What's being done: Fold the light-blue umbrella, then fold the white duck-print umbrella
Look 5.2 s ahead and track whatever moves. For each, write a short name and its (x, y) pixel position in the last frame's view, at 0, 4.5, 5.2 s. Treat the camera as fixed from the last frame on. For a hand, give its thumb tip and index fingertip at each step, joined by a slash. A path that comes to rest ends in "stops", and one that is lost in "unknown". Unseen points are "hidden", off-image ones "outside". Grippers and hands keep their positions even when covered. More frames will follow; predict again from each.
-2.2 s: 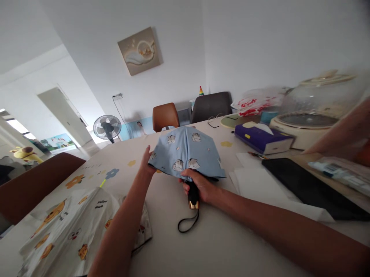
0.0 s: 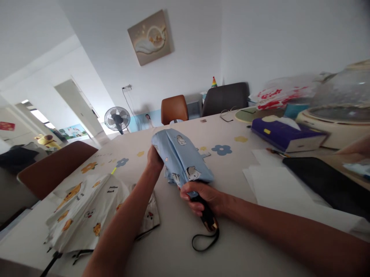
light-blue folding umbrella: (181, 162) (196, 143) (188, 151)
left hand: (159, 141)/(161, 144) (225, 144)/(226, 147) (161, 161)/(167, 158)
right hand: (182, 189)/(188, 197) (188, 161)/(188, 156) (195, 151)/(193, 165)

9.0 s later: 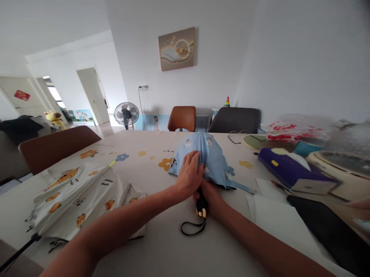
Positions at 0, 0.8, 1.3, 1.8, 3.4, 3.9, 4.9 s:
light-blue folding umbrella: (203, 159) (196, 163) (188, 165) (198, 158) (188, 167) (209, 171) (202, 168)
left hand: (200, 162)/(201, 152) (190, 136)/(187, 137) (184, 137)/(180, 138) (204, 165)/(200, 163) (168, 154)/(169, 154) (200, 167)/(195, 157) (172, 163)/(183, 150)
right hand: (193, 175)/(194, 187) (185, 186)/(188, 195) (182, 187)/(187, 197) (187, 182)/(194, 192) (179, 196)/(182, 209) (185, 183)/(187, 186) (183, 184)/(189, 188)

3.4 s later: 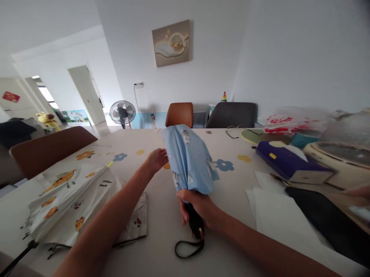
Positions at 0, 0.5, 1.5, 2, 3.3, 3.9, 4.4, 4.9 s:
light-blue folding umbrella: (188, 164) (209, 167) (202, 164) (198, 164) (201, 157) (194, 161) (193, 162) (191, 163)
left hand: (167, 152)/(169, 151) (200, 163)/(195, 153) (171, 161)/(182, 147) (159, 165)/(161, 162) (160, 171)/(159, 169) (177, 136)/(175, 136) (178, 135)/(172, 136) (173, 138)/(172, 139)
right hand: (180, 194)/(184, 206) (186, 180)/(188, 183) (184, 181)/(190, 185) (195, 165)/(192, 182) (193, 180)/(198, 188) (188, 184)/(194, 192) stops

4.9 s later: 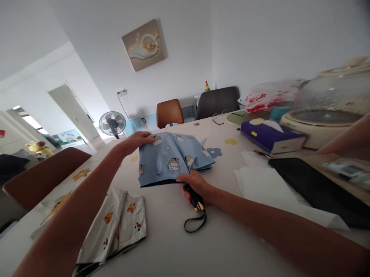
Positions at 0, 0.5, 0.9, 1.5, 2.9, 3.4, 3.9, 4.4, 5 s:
left hand: (155, 140)/(156, 140) (150, 146)/(152, 146) (148, 147)/(150, 147) (170, 174)/(172, 165) (170, 139)/(162, 136) (161, 136)/(159, 134) (161, 136)/(158, 135) (146, 144)/(144, 146) (170, 159)/(171, 158)
right hand: (177, 179)/(184, 184) (177, 178)/(184, 184) (178, 178)/(185, 184) (180, 175)/(184, 179) (175, 189)/(176, 187) (167, 186)/(171, 180) (168, 185)/(174, 182) (169, 187)/(173, 191) (165, 189)/(166, 189)

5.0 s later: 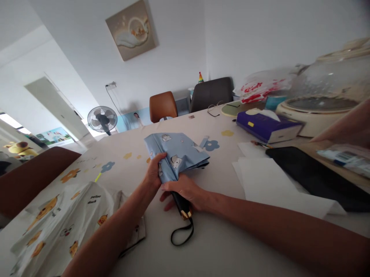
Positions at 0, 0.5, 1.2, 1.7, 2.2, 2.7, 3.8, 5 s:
light-blue folding umbrella: (172, 158) (173, 158) (176, 162) (176, 162) (179, 161) (175, 155) (176, 160) (175, 156)
left hand: (167, 154)/(168, 153) (167, 154)/(169, 154) (169, 156)/(171, 156) (169, 157)/(171, 156) (157, 147)/(148, 139) (204, 156)/(216, 157) (131, 169)/(131, 168) (136, 157)/(134, 153)
right hand: (163, 187)/(164, 187) (163, 186)/(162, 182) (164, 181)/(170, 189) (165, 181)/(170, 189) (166, 179)/(171, 185) (168, 180)/(171, 184) (170, 170)/(175, 179) (173, 177)/(178, 186)

